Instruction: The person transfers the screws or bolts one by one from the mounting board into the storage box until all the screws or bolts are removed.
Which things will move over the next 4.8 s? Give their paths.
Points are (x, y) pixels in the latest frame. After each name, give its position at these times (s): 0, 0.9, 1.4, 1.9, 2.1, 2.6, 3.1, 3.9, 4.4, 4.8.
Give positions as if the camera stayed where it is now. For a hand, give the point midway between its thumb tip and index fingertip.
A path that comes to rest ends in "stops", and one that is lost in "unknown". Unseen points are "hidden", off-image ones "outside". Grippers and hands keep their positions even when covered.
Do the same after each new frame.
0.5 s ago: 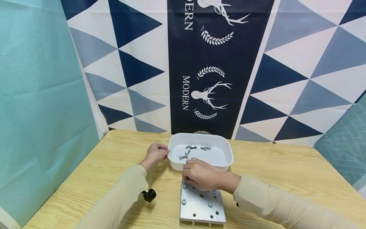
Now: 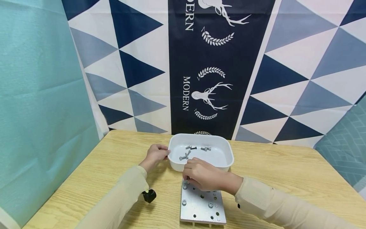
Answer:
silver metal bolt: (188, 181) (189, 181) (190, 180) (195, 180) (199, 177) (207, 173) (213, 170) (216, 161) (213, 155) (209, 151)
right hand: (191, 181) (194, 179) (195, 178) (200, 177) (204, 175) (212, 172) (217, 169) (221, 159) (218, 153) (213, 150)

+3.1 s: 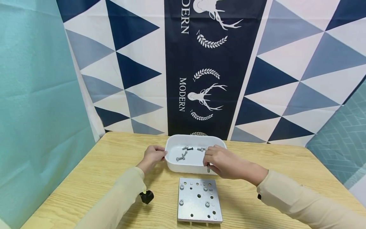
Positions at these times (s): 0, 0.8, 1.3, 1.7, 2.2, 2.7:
silver metal bolt: (209, 168) (212, 159) (209, 153) (205, 150) (200, 146) (198, 147)
right hand: (213, 167) (217, 158) (213, 152) (209, 149) (204, 142) (202, 143)

